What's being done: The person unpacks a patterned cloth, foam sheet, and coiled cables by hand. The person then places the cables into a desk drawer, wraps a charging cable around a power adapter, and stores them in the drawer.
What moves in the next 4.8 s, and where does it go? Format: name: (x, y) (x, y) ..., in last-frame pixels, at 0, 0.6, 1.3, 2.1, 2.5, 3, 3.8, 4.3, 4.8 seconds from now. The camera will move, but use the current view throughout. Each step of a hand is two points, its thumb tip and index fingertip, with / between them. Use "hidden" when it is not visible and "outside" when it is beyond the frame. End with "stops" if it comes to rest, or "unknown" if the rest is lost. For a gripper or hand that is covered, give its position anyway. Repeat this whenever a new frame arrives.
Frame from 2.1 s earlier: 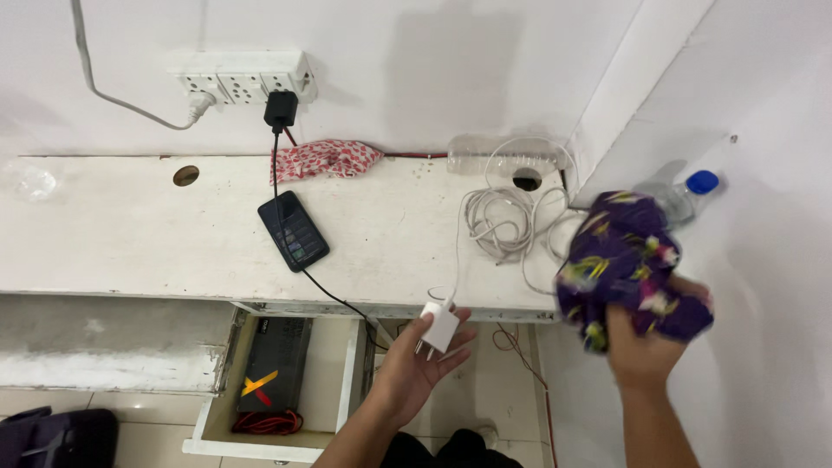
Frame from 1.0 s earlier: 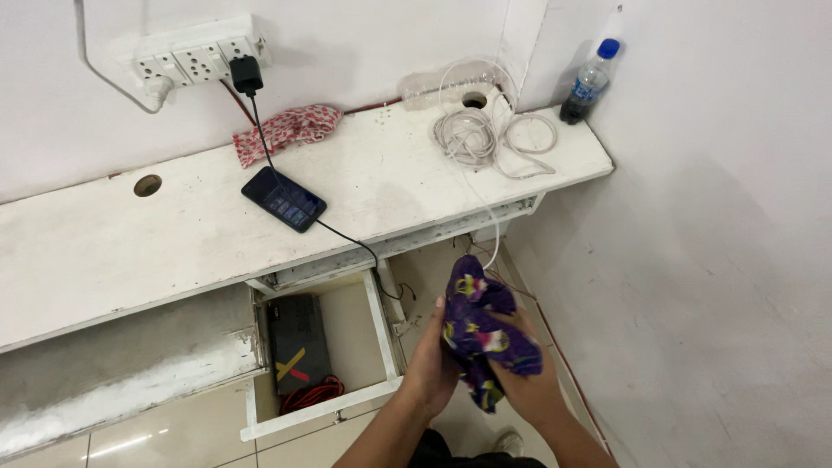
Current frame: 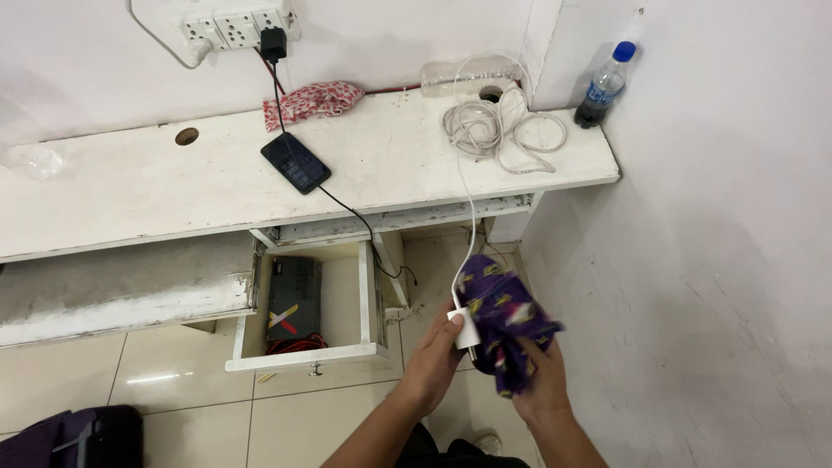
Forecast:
purple floral cloth: (503, 321) (479, 324) (498, 335) (491, 310) (474, 245) (382, 193) (433, 103) outside (329, 230)
white power adapter with charging cable: (463, 328) (464, 324) (466, 321) (470, 357) (414, 330) (288, 274) (275, 231) (233, 138) (210, 189)
left hand: (460, 314)/(467, 292) (464, 347)/(438, 268) (467, 318)/(444, 295) (482, 365)/(469, 309) (427, 347)/(416, 285) (310, 264)/(306, 234) (289, 218)/(293, 197) (245, 129)/(261, 113) (180, 192)/(225, 169)
right hand: (509, 335)/(513, 309) (494, 353)/(483, 310) (499, 365)/(507, 318) (489, 351)/(488, 311) (462, 266)/(470, 239) (378, 229)/(382, 185) (423, 116)/(455, 73) outside (328, 248)/(328, 208)

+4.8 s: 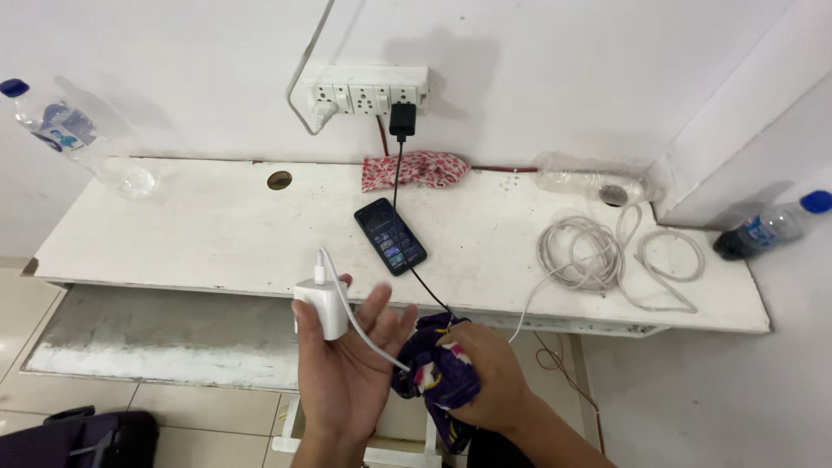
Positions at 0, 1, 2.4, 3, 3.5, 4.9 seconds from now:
purple floral cloth: (437, 371) outside outside outside outside outside
white power adapter with charging cable: (321, 308) hidden outside outside outside outside
coiled off-white cable: (581, 254) (561, 346) (555, 363) stops
left hand: (289, 310)/(341, 283) outside outside outside unknown
right hand: (431, 391)/(442, 344) outside outside outside outside outside

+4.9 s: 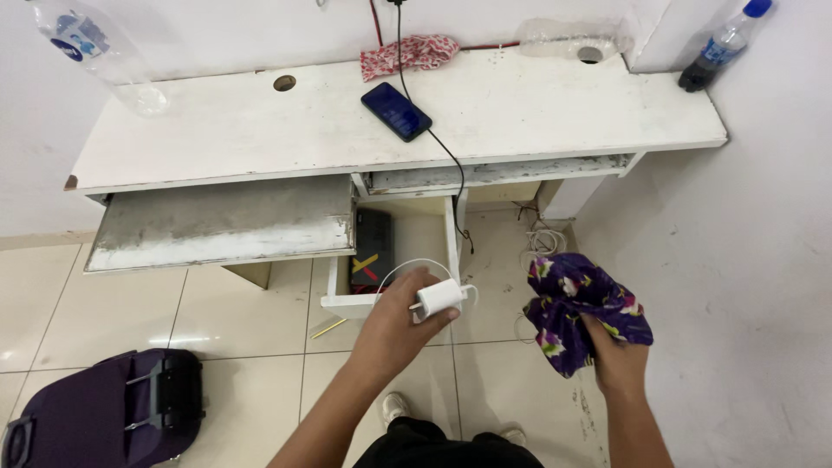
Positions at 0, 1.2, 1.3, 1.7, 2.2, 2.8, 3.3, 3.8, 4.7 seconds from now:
purple floral cloth: (581, 309) (441, 297) (408, 323) (437, 315) (509, 299) (507, 363) (568, 303) (594, 224) (581, 214)
white power adapter with charging cable: (439, 298) (365, 308) (372, 312) (389, 312) (445, 313) (492, 277) (519, 294) (545, 208) (559, 163)
left hand: (458, 309)/(434, 282) (375, 323)/(372, 294) (383, 327)/(379, 297) (397, 321)/(402, 310) (452, 325)/(449, 302) (493, 283)/(488, 268) (537, 309)/(521, 274) (544, 215)/(539, 202) (580, 170)/(562, 164)
right hand: (585, 313)/(600, 293) (444, 300)/(454, 288) (405, 335)/(414, 305) (433, 343)/(427, 312) (511, 300)/(523, 280) (505, 358)/(502, 332) (569, 330)/(564, 305) (604, 235)/(602, 222) (573, 210)/(570, 201)

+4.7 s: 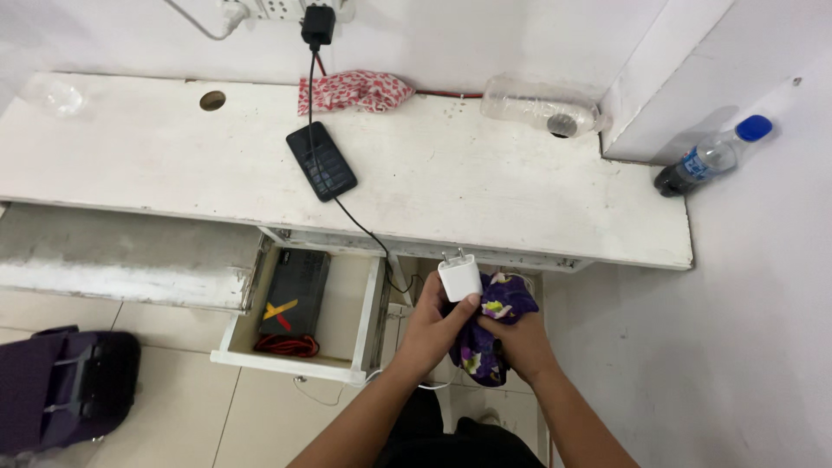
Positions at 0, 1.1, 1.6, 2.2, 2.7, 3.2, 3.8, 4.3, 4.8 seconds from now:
purple floral cloth: (491, 325) (506, 355) (467, 359) (485, 342) (521, 356) (603, 347) (506, 325) (439, 308) (491, 330)
white power adapter with charging cable: (459, 278) (445, 319) (446, 288) (357, 243) (215, 185) (86, 206) (288, 233) (383, 262) (284, 223)
left hand: (476, 296)/(467, 275) (453, 332)/(446, 310) (456, 304)/(421, 277) (363, 252)/(366, 244) (218, 186)/(231, 188) (84, 199)/(117, 197) (287, 234)/(296, 234) (379, 266)/(385, 261) (283, 226)/(299, 224)
right hand: (481, 320)/(485, 304) (507, 358)/(500, 331) (451, 337)/(435, 318) (452, 325)/(440, 306) (470, 362)/(459, 337) (564, 391)/(539, 367) (504, 330)/(509, 298) (439, 311)/(448, 299) (492, 338)/(497, 298)

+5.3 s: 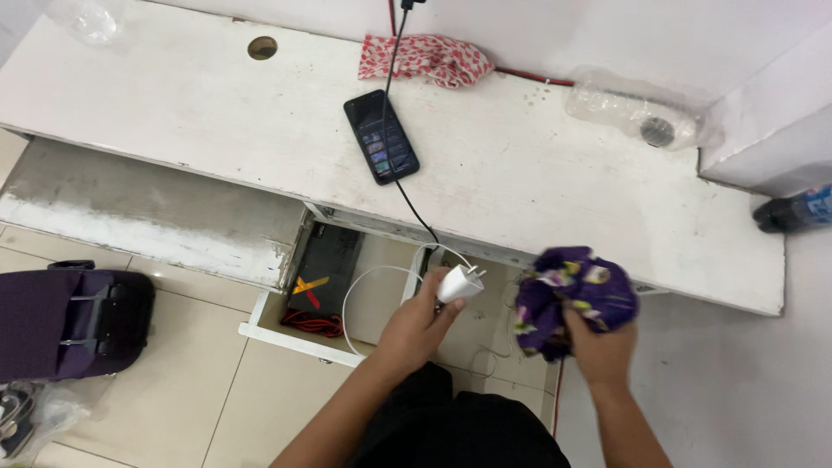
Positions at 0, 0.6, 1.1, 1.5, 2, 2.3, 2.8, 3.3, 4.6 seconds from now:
purple floral cloth: (572, 299) (567, 331) (561, 371) (590, 395) (576, 414) (569, 437) (523, 465) (595, 451) (658, 178)
white power adapter with charging cable: (459, 285) (493, 322) (527, 355) (532, 369) (537, 386) (558, 387) (468, 318) (363, 198) (474, 309)
left hand: (461, 300)/(449, 272) (503, 336)/(497, 322) (534, 377)/(527, 347) (560, 411)/(541, 368) (541, 399)/(564, 389) (538, 395)/(539, 366) (454, 327)/(482, 321) (337, 212)/(388, 217) (481, 322)/(480, 298)
right hand: (562, 308)/(582, 291) (571, 329)/(580, 311) (561, 407)/(574, 363) (570, 442)/(568, 413) (589, 459)/(590, 421) (570, 436)/(572, 403) outside/(522, 453) outside/(590, 447) (509, 409)/(497, 408)

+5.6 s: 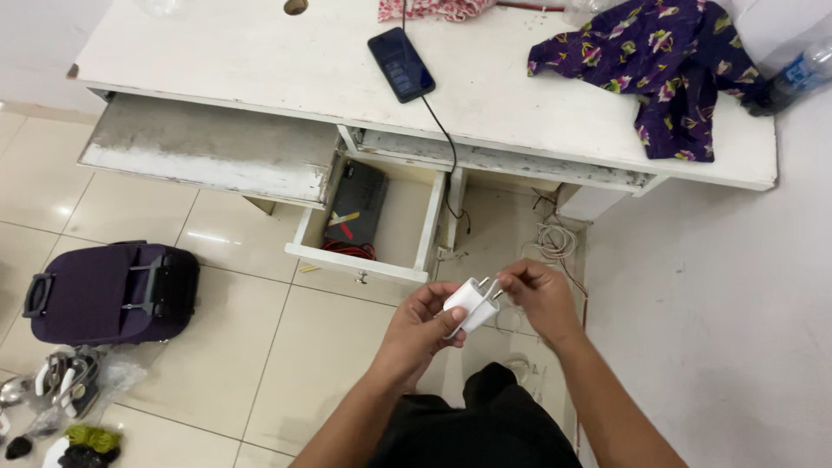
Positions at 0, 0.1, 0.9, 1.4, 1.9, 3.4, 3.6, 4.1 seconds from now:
white power adapter with charging cable: (469, 306) (439, 310) (366, 365) (386, 341) (380, 361) (356, 332) (336, 328) (355, 366)
left hand: (463, 312)/(467, 292) (432, 314)/(434, 298) (357, 377)/(365, 348) (368, 358)/(373, 331) (374, 373)/(372, 344) (351, 346)/(348, 317) (336, 343)/(325, 316) (347, 383)/(352, 348)
right hand: (501, 280)/(501, 278) (466, 297)/(461, 301) (390, 378)/(391, 359) (403, 360)/(396, 365) (416, 368)/(415, 355) (390, 372)/(385, 390) (389, 397)/(396, 396) (389, 329)/(391, 331)

